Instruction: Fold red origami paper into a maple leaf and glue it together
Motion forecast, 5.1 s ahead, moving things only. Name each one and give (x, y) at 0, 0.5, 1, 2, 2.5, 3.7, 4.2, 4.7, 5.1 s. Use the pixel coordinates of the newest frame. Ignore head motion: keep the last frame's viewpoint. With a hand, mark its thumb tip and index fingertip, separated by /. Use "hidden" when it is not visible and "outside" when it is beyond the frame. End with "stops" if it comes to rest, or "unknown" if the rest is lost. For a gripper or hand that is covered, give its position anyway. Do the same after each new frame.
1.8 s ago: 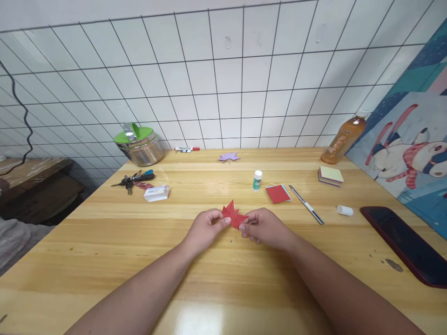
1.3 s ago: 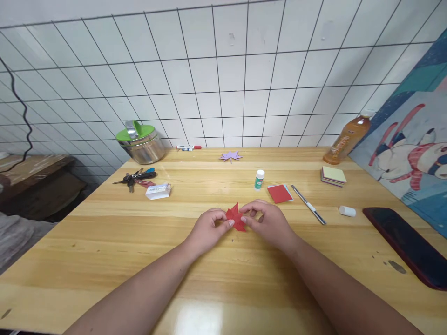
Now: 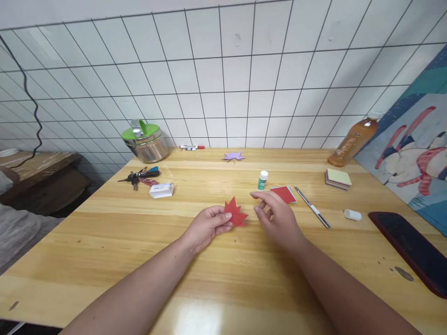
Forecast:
red origami maple leaf: (235, 215) (238, 220) (239, 224) (222, 208) (220, 194) stops
left hand: (233, 216)/(234, 213) (241, 224)/(240, 221) (242, 226)/(239, 230) (222, 211)/(229, 204) (196, 193)/(200, 184) (212, 199)/(212, 190) (229, 216)/(228, 196) (228, 214)/(232, 201) (233, 223)/(241, 219)
right hand: (257, 208)/(251, 194) (243, 218)/(244, 221) (245, 218)/(246, 223) (250, 211)/(248, 204) (258, 210)/(253, 208) (265, 205)/(259, 204) (299, 200)/(295, 189) (289, 202)/(282, 201) (290, 203)/(286, 202)

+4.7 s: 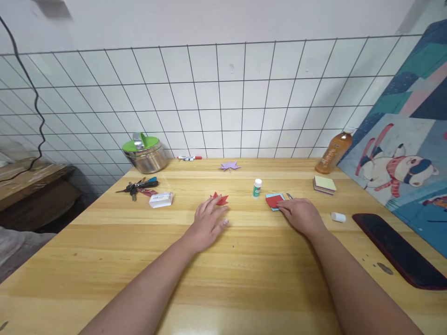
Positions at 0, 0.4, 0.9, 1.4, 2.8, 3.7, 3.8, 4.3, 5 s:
red origami paper sheet: (275, 201) (277, 203) (227, 232) (236, 227) (238, 230) (236, 221) (237, 222) (230, 217) (240, 224)
left hand: (226, 220)/(229, 208) (232, 228)/(239, 224) (230, 225)/(237, 224) (244, 237)/(248, 232) (242, 231)/(247, 239) (237, 225)/(236, 236) (237, 226)/(236, 236) (232, 221)/(230, 229) (240, 232)/(240, 241)
right hand: (282, 207)/(276, 206) (283, 208)/(279, 208) (239, 240)/(231, 241) (243, 230)/(243, 233) (241, 227)/(244, 233) (233, 233)/(233, 230) (233, 229)/(234, 230) (258, 210)/(264, 220) (240, 228)/(245, 234)

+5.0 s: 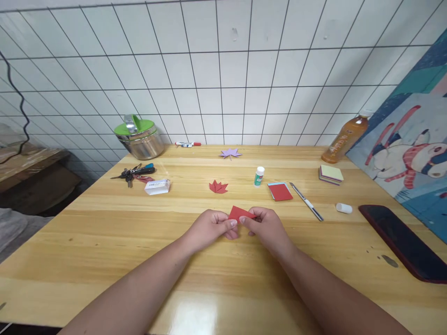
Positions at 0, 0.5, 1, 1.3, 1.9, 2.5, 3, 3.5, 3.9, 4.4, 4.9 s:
red origami paper sheet: (240, 214) (249, 206) (241, 211) (241, 212) (239, 215) (234, 215) (235, 222) (236, 216) (237, 217) stops
left hand: (240, 222)/(239, 230) (232, 214)/(229, 228) (240, 220)/(241, 233) (238, 219)/(238, 236) (240, 222)/(238, 227) (236, 222)/(228, 233) (240, 227)/(231, 238) (233, 211)/(240, 228) (231, 217)/(225, 220) (230, 228)/(235, 227) (233, 225)/(237, 229)
right hand: (240, 217)/(245, 224) (253, 206)/(258, 214) (241, 215)/(249, 221) (243, 214)/(252, 223) (240, 218)/(250, 225) (240, 219)/(244, 224) (241, 222)/(238, 219) (249, 217)/(242, 220) (247, 225)/(241, 230) (246, 226)/(243, 228) (245, 220)/(247, 223)

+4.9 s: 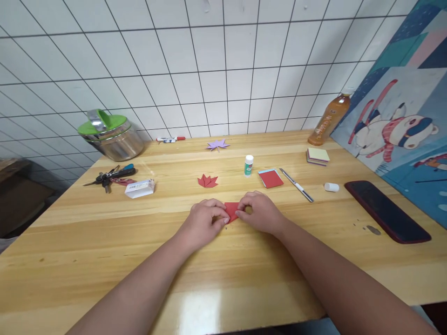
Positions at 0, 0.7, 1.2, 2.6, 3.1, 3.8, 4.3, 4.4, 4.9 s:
left hand: (227, 218)/(230, 222) (232, 220)/(229, 220) (227, 213)/(227, 216) (231, 226)/(236, 219) (240, 245)/(236, 221) (244, 246)/(236, 218) (245, 247)/(238, 220) (246, 249)/(239, 220) (227, 209)/(226, 210)
right hand: (238, 211)/(240, 214) (238, 210)/(241, 214) (238, 210)/(241, 213) (238, 210)/(242, 213) (238, 210)/(242, 214) (237, 212)/(243, 201) (244, 206)/(240, 196) (239, 212)/(239, 202) (240, 211)/(240, 209)

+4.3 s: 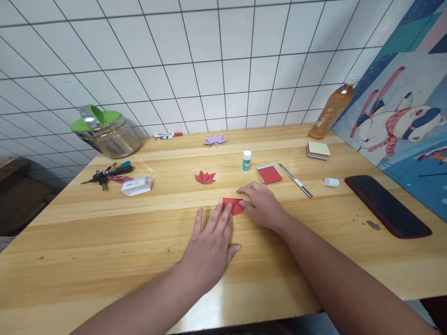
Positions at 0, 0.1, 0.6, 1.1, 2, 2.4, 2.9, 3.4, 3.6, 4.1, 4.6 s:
red origami paper sheet: (233, 206) (233, 205) (233, 204) (230, 201) (233, 200) (234, 210) (232, 207) (228, 214) stops
left hand: (242, 244)/(235, 217) (242, 245)/(236, 217) (223, 206)/(223, 206) (223, 204)/(221, 209) (227, 205)/(227, 212) (226, 203)/(227, 208) (224, 202)/(227, 205) (221, 199)/(223, 208) (219, 198)/(222, 206) (220, 204)/(223, 208) (219, 203)/(222, 208)
right hand: (241, 203)/(237, 192) (236, 208)/(236, 198) (237, 207)/(237, 206) (229, 206)/(234, 199) (226, 206)/(231, 200) (229, 204)/(229, 202) (231, 202)/(226, 198) (233, 206)/(219, 205) (233, 210)/(218, 208) (235, 206)/(221, 206) (234, 209)/(219, 210)

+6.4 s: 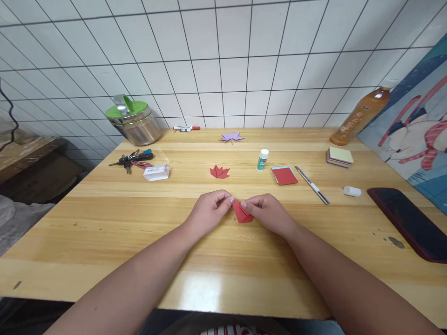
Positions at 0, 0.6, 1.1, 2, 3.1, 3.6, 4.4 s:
left hand: (234, 199)/(234, 207) (238, 201)/(237, 205) (238, 201)/(237, 205) (240, 200)/(237, 209) (246, 205)/(241, 207) (248, 212)/(241, 222) (245, 210)/(243, 210)
right hand: (242, 204)/(250, 219) (240, 209)/(243, 219) (243, 209)/(242, 219) (240, 210)/(246, 220) (242, 204)/(244, 210) (245, 200)/(247, 202) (243, 203)/(244, 206)

